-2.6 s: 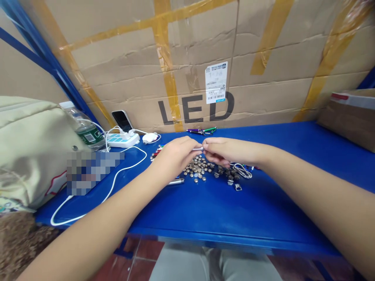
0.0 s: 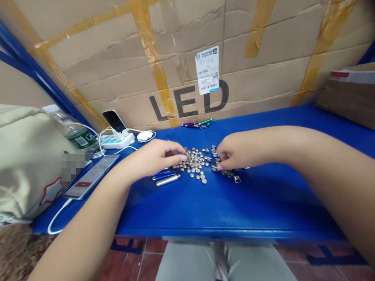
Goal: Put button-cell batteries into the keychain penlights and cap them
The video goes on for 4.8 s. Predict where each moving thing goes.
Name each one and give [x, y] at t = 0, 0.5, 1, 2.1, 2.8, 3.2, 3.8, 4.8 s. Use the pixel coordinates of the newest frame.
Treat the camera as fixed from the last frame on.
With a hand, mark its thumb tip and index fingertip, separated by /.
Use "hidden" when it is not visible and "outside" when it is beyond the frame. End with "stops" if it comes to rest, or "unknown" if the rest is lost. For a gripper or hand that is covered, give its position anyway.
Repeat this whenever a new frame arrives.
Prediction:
silver penlight: [172, 155] [162, 149] [159, 151] hidden hidden hidden hidden hidden
black penlight: [193, 127] [193, 127] [193, 127] [203, 117] [187, 126] [188, 134] [186, 123] [193, 126]
black carabiner clip: [203, 127] [203, 127] [203, 127] hidden hidden [195, 134] [195, 126] [203, 123]
left hand: [186, 157]/[187, 159] [166, 144]/[166, 144] [160, 140]/[163, 142] [200, 122]/[201, 121] [191, 131]/[193, 137] [195, 137]/[192, 148] [192, 121]/[187, 140] [194, 124]/[193, 137]
right hand: [217, 167]/[233, 170] [215, 164]/[228, 167] [218, 159]/[231, 160] [211, 130]/[211, 128] [198, 132]/[183, 115] [200, 140]/[188, 132] [195, 134]/[201, 137] [201, 131]/[203, 133]

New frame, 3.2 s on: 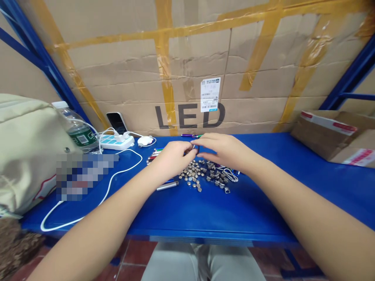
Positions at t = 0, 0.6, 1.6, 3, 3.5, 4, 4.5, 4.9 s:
black penlight: [191, 148] [193, 138] [197, 141] [195, 150] [195, 147] [189, 146] [191, 153] [190, 161]
black carabiner clip: [197, 148] [199, 143] [204, 140] hidden hidden hidden hidden hidden
small metal end cap: hidden hidden hidden [200, 152] [200, 147] [199, 149] [198, 151] [203, 144]
left hand: [196, 150]/[192, 159] [197, 138]/[190, 152] [198, 140]/[195, 150] [197, 155]/[198, 152] [197, 151]/[196, 151] [199, 148]/[194, 151] [199, 146]/[198, 157] [199, 148]/[201, 159]
right hand: [200, 153]/[190, 145] [197, 148]/[201, 151] [202, 145]/[203, 147] [196, 148]/[203, 164] [198, 142]/[207, 156] [198, 144]/[204, 151] [201, 150]/[200, 155] [204, 142]/[205, 146]

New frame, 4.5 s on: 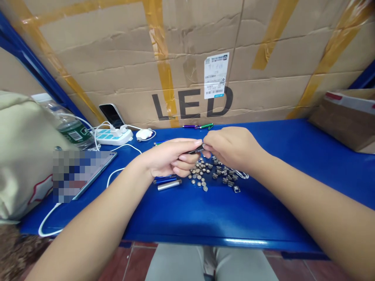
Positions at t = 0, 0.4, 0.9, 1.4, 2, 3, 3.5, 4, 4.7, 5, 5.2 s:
black penlight: [195, 151] [193, 158] [192, 167] [190, 165] [186, 160] [166, 150] stops
purple penlight: [189, 126] [189, 126] [189, 126] [189, 126] [189, 126] [189, 126] [189, 126] [192, 127] [205, 126] [195, 137] [193, 140]
purple carabiner clip: [197, 126] [197, 126] [197, 126] [197, 126] [197, 126] [197, 126] [197, 126] [198, 129] [201, 134] stops
small metal end cap: [203, 146] [209, 137] [214, 152] [209, 157] [213, 156] [214, 156] hidden hidden hidden hidden hidden
left hand: [204, 141]/[203, 154] [205, 144]/[207, 156] [198, 171]/[194, 177] [196, 170]/[197, 171] [190, 165]/[194, 163] [163, 152]/[165, 153] [170, 132]/[168, 133] [192, 130]/[190, 128] [205, 129]/[203, 130] [200, 139]/[202, 140] [197, 139]/[196, 148]
right hand: [206, 146]/[205, 151] [209, 136]/[211, 139] [214, 150]/[220, 153] [214, 158]/[212, 159] [216, 159]/[213, 161] [217, 159]/[215, 161] [215, 148]/[218, 148] [226, 133]/[227, 133] [215, 135]/[216, 129] [205, 142]/[208, 149] [200, 145]/[202, 143]

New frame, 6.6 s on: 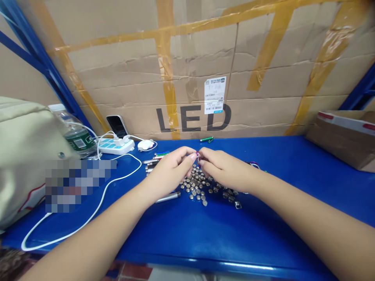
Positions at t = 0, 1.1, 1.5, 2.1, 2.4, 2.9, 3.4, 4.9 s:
purple carabiner clip: [198, 155] [199, 154] [200, 152] [201, 154] [200, 151] [199, 149] [234, 164] hidden
left hand: [197, 154]/[200, 158] [196, 153]/[200, 157] [195, 153]/[198, 158] [194, 151]/[195, 161] [193, 151]/[194, 160] [198, 157]/[197, 168] [195, 155]/[197, 161] [198, 159]/[200, 163]
right hand: [199, 160]/[204, 167] [197, 159]/[206, 166] [199, 162]/[206, 166] [199, 160]/[206, 165] [202, 159]/[206, 160] [202, 155]/[206, 159] [232, 163]/[245, 167] [199, 157]/[204, 165]

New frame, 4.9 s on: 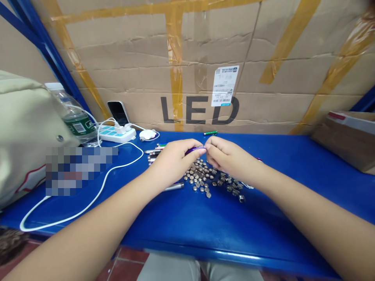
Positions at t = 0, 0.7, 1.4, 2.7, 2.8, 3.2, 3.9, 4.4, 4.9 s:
purple penlight: [196, 149] [199, 149] hidden [191, 173] [190, 174] [188, 175] [174, 147] [166, 147] [168, 147]
small metal end cap: [206, 148] [207, 149] hidden [214, 169] [215, 176] [220, 189] hidden hidden hidden
left hand: [205, 150]/[206, 155] [205, 151]/[203, 153] [210, 150]/[203, 159] [200, 179]/[199, 183] [197, 181]/[197, 184] [195, 183]/[197, 183] [184, 152]/[182, 152] [173, 147]/[171, 146] [174, 143]/[172, 145]
right hand: [206, 148]/[211, 156] [205, 146]/[211, 155] [206, 152]/[209, 160] [217, 172]/[228, 178] [218, 179]/[229, 185] [226, 191]/[237, 199] [218, 178]/[237, 186] [218, 175]/[232, 183] [221, 170]/[233, 179]

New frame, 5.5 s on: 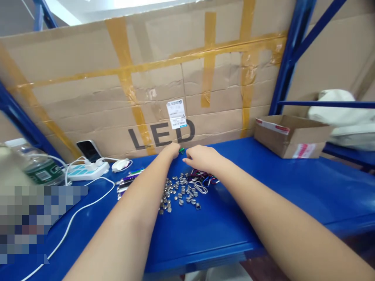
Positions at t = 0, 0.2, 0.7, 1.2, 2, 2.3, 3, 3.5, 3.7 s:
green penlight with carabiner: [182, 150] [184, 141] [158, 166] [147, 170] [147, 172] [149, 172] [151, 176] stops
left hand: [187, 152]/[186, 147] [179, 146]/[181, 146] [153, 167]/[159, 168] [153, 173]/[156, 171] [156, 172]/[162, 169] [157, 173]/[163, 167] [160, 177]/[167, 170] stops
right hand: [185, 159]/[190, 160] [188, 150]/[192, 142] [163, 168]/[169, 168] [156, 172]/[159, 169] [154, 181]/[163, 180] [161, 171]/[172, 175] [163, 170]/[171, 173] stops

